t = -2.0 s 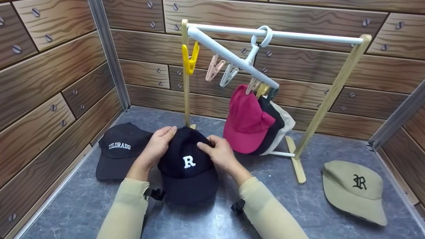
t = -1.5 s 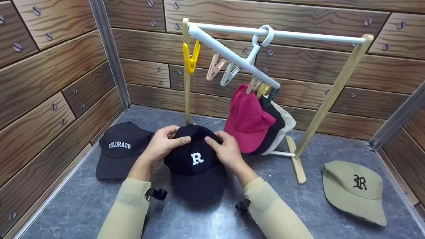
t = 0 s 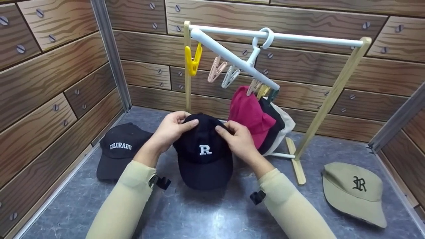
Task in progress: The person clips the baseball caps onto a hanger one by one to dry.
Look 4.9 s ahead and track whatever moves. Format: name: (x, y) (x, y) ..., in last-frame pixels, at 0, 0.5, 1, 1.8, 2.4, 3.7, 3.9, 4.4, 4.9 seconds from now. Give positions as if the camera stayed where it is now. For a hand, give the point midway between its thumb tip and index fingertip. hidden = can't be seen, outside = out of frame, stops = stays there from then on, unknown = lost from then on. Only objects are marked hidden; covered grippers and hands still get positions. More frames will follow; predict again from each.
navy cap with white R: (205, 151) (208, 141) (211, 134) (213, 127) (213, 126) (215, 129) (215, 130) (217, 129) (219, 129)
left hand: (204, 126) (210, 114) (212, 105) (217, 97) (219, 95) (222, 98) (223, 98) (222, 97) (223, 94)
right hand: (224, 133) (228, 124) (231, 116) (235, 111) (233, 106) (237, 82) stops

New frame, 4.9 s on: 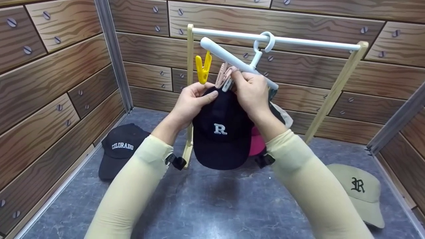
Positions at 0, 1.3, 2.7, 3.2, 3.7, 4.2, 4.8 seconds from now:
navy cap with white R: (221, 129) (227, 130) (230, 122) stops
left hand: (225, 96) (229, 99) (214, 120) (209, 131) (204, 141) (196, 142) (182, 140)
right hand: (238, 85) (239, 90) (251, 117) (252, 135) (248, 149) (235, 159) (213, 165)

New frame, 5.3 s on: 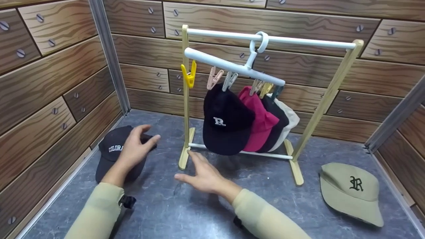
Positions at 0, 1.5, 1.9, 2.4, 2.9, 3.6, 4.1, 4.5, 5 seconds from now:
dark gray COLORADO cap: (117, 152) (124, 153) (126, 152) (129, 158) (134, 164) (136, 169) (141, 170) (146, 168) (155, 166)
left hand: (162, 134) (132, 129) (134, 132) (137, 135) (145, 138) (154, 140) (159, 140) (163, 140) (166, 138)
right hand: (190, 164) (156, 149) (155, 150) (157, 150) (160, 151) (160, 159) (165, 158) (171, 154) (178, 151)

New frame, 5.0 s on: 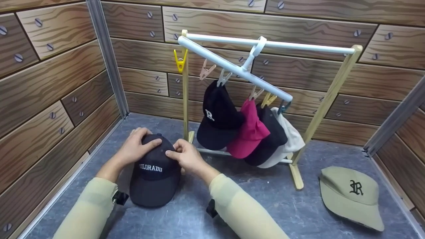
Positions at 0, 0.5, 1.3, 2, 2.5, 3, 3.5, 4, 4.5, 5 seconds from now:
dark gray COLORADO cap: (154, 171) (163, 174) (178, 168) (185, 163) (191, 154) (197, 148) (201, 141) (203, 134) (203, 128) (199, 128)
left hand: (165, 142) (167, 142) (178, 138) (183, 131) (187, 127) (195, 121) (199, 114) (202, 106) (201, 99) (197, 99)
right hand: (177, 155) (179, 152) (192, 146) (199, 137) (206, 129) (213, 124) (217, 117) (219, 110) (218, 94) (212, 81)

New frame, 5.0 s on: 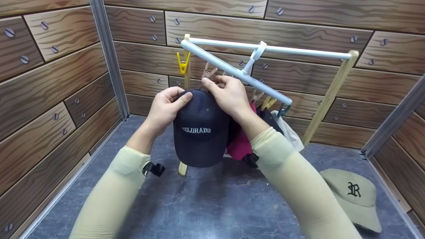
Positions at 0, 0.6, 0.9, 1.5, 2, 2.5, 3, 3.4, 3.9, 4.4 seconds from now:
dark gray COLORADO cap: (201, 129) (199, 131) (199, 131) (198, 135) (197, 136) (195, 138) (197, 138) (201, 141) (207, 142) (209, 141)
left hand: (198, 101) (197, 103) (198, 105) (197, 108) (197, 110) (195, 111) (197, 111) (201, 114) (209, 114) (211, 113)
right hand: (214, 84) (212, 83) (215, 83) (218, 86) (213, 84) (210, 78) (210, 81) (218, 88) (222, 92) (224, 93)

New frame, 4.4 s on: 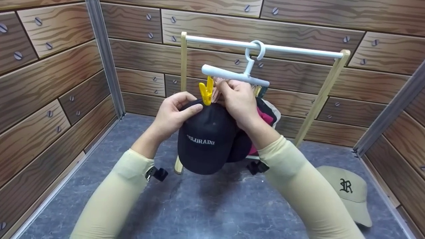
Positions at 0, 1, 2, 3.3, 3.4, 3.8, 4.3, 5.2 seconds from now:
dark gray COLORADO cap: (205, 138) (208, 140) (212, 137) (223, 137) stops
left hand: (207, 110) (208, 111) (212, 107) (212, 127) (213, 130) (220, 141) (237, 158) (263, 172)
right hand: (221, 90) (225, 93) (221, 94) (244, 122) (247, 124) (256, 136) (266, 147) (290, 162)

